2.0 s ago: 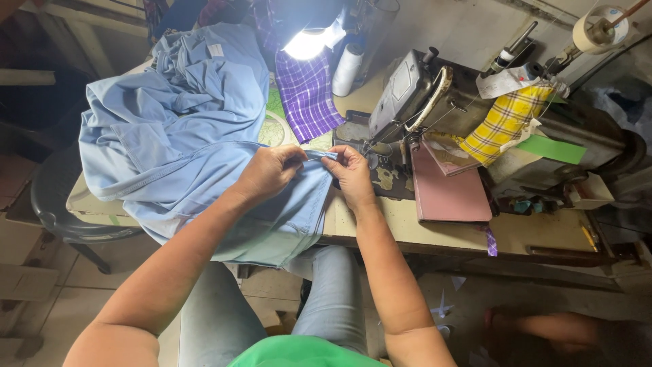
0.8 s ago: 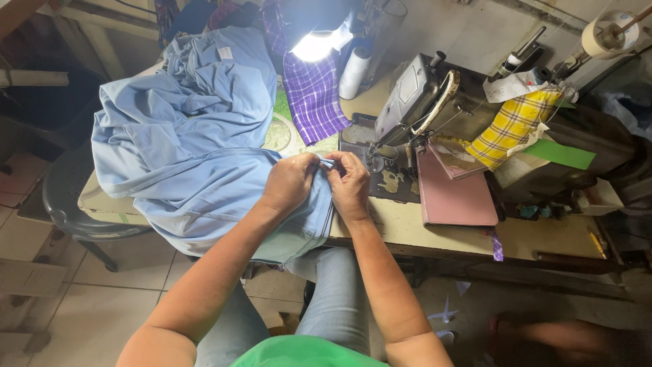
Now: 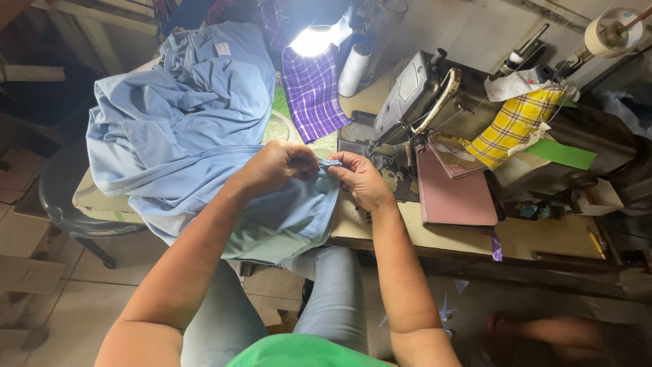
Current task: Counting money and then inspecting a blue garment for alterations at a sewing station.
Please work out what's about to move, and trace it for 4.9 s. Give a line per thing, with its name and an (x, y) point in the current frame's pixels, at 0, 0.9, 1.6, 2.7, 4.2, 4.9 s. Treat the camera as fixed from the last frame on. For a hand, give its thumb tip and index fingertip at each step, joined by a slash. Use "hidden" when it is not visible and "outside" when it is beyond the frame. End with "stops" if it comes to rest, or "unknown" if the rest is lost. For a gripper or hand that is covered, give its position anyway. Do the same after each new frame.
light blue garment: (204, 148) (200, 148) (201, 146) (204, 157) (217, 140) (216, 144)
left hand: (309, 167)/(318, 167) (304, 171)/(309, 168) (301, 166)/(312, 130) (244, 170)/(246, 160) (243, 120)/(237, 91) (303, 177)/(303, 152)
right hand: (322, 167)/(322, 162) (315, 167)/(314, 163) (325, 166)/(325, 161) (335, 145)/(333, 140) (332, 144)/(331, 122) (309, 182)/(308, 155)

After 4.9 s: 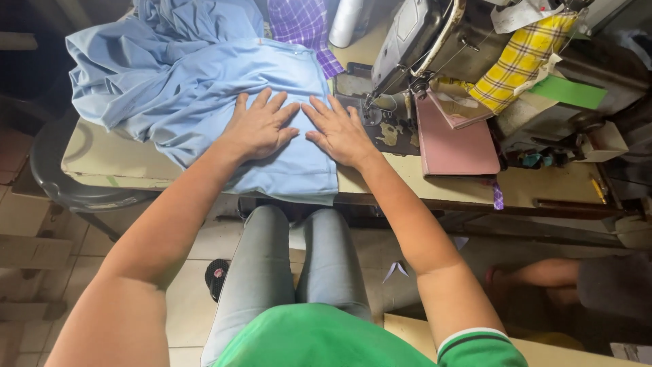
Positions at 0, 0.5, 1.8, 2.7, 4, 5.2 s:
light blue garment: (204, 97) (207, 94) (221, 95) (217, 84) (219, 88) (229, 78)
left hand: (298, 130)/(296, 105) (308, 157)/(313, 139) (335, 177)/(339, 176) (252, 70)/(256, 66) (136, 133)/(108, 78) (297, 146)/(294, 123)
right hand: (304, 136)/(302, 108) (343, 148)/(337, 135) (352, 198)/(357, 196) (334, 152)/(344, 143) (270, 156)/(269, 105) (337, 104)/(320, 106)

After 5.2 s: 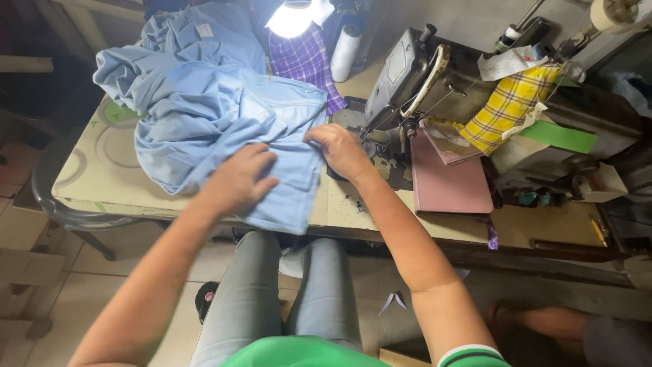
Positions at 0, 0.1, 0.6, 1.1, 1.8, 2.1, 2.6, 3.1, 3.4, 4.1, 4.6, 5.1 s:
left hand: (276, 180)/(275, 156) (263, 179)/(264, 156) (300, 181)/(290, 178) (294, 178)/(292, 180) (305, 181)/(303, 183) (309, 182)/(304, 183) (312, 186)/(313, 162) (308, 164)/(299, 157) (307, 159)/(300, 157) (308, 161)/(310, 161) (313, 169)/(315, 147) (301, 161)/(302, 152)
right hand: (322, 138)/(305, 140) (320, 137)/(302, 138) (318, 133)/(310, 133) (316, 133)/(312, 132) (326, 133)/(320, 131) (326, 135)/(318, 137) (323, 130)/(312, 127) (315, 138)/(310, 135) (319, 140)/(315, 139) (325, 145)/(321, 145) (314, 128)/(306, 117) (314, 131)/(309, 134)

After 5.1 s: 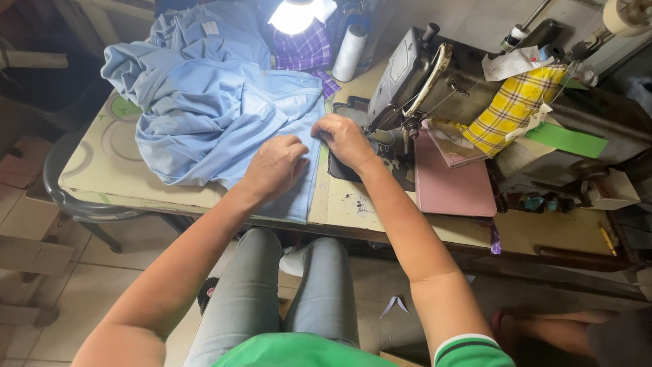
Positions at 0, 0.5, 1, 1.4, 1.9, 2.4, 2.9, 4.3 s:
left hand: (304, 163)/(305, 154) (302, 219)/(299, 209) (304, 217)/(291, 215) (303, 214)/(295, 217) (303, 220)/(297, 221) (291, 222)/(296, 225) (297, 225)/(301, 226) (196, 97)/(181, 68)
right hand: (318, 133)/(313, 136) (321, 151)/(310, 154) (313, 182)/(305, 179) (313, 179)/(307, 178) (316, 180)/(312, 180) (307, 185)/(312, 182) (314, 156)/(311, 148) (255, 153)/(289, 124)

